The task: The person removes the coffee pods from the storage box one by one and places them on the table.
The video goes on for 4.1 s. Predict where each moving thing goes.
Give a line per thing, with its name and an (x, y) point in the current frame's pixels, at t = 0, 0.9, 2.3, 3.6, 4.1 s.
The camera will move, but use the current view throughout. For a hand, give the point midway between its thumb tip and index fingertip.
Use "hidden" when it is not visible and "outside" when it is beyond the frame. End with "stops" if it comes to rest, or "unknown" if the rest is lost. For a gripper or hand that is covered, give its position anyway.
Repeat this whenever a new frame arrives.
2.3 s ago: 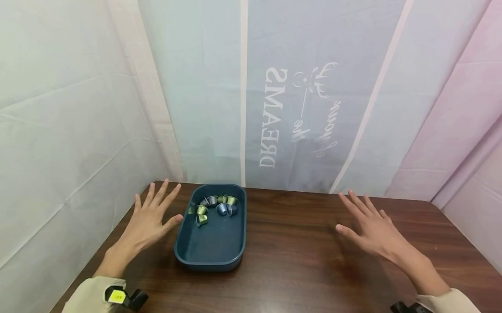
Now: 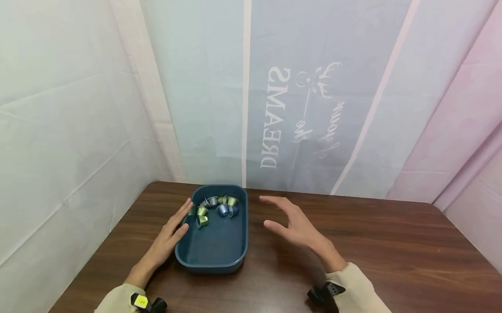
right hand: (266, 212) (237, 210) (230, 213) (228, 219) (229, 223)

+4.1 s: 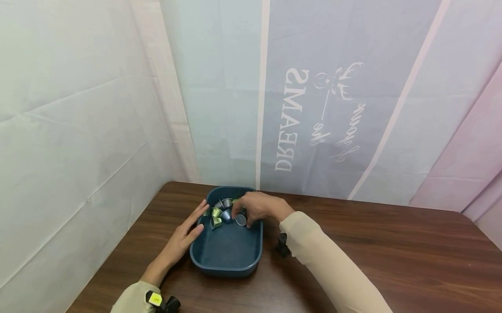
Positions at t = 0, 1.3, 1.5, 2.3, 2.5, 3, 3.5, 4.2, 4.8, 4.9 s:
blue coffee pod: (241, 219) (244, 207) (249, 203) (272, 198) (276, 200) (281, 206) (281, 211) stops
right hand: (243, 225) (244, 212) (250, 207) (273, 201) (278, 203) (283, 210) (283, 214) stops

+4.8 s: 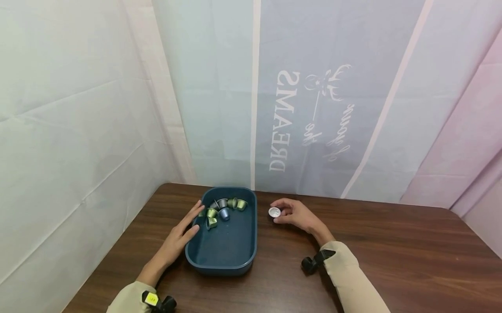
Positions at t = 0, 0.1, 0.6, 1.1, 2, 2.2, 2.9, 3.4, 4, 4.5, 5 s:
right hand: (277, 215) (277, 215) (280, 205) (262, 205) (225, 215) (220, 216) (215, 216) (213, 223) (212, 229) (211, 235) (210, 236)

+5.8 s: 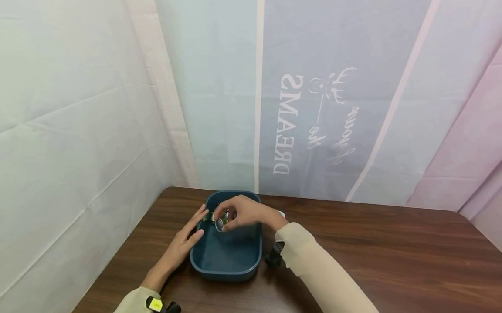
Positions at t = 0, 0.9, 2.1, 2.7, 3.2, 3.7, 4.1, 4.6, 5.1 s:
green coffee pod: (220, 224) (247, 208) (278, 220) (284, 227) (285, 231) (283, 232) stops
right hand: (220, 227) (250, 212) (283, 222) (288, 229) (288, 232) (287, 234) stops

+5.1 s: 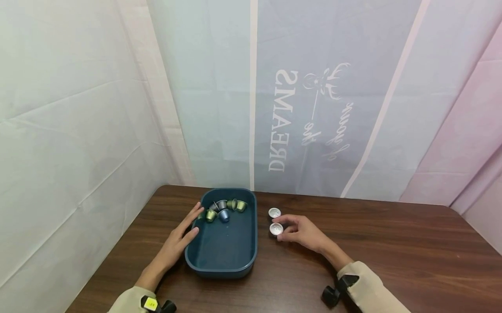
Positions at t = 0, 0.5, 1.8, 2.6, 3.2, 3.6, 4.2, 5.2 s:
right hand: (280, 232) (281, 232) (274, 213) (238, 214) (231, 215) (226, 215) (225, 214) (223, 219)

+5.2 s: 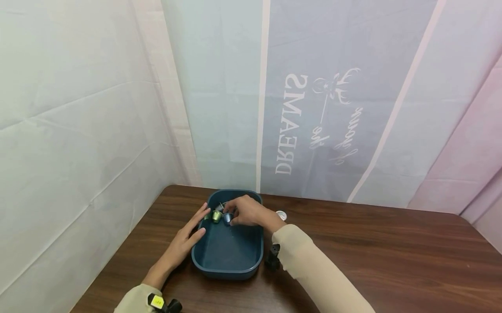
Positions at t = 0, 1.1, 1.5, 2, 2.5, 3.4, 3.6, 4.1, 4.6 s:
blue coffee pod: (228, 218) (227, 229) (227, 230) (225, 227) (229, 219) (269, 199) (279, 198) (293, 199) (299, 206)
right hand: (229, 221) (226, 234) (227, 235) (226, 231) (231, 223) (273, 203) (283, 202) (297, 202) (302, 209)

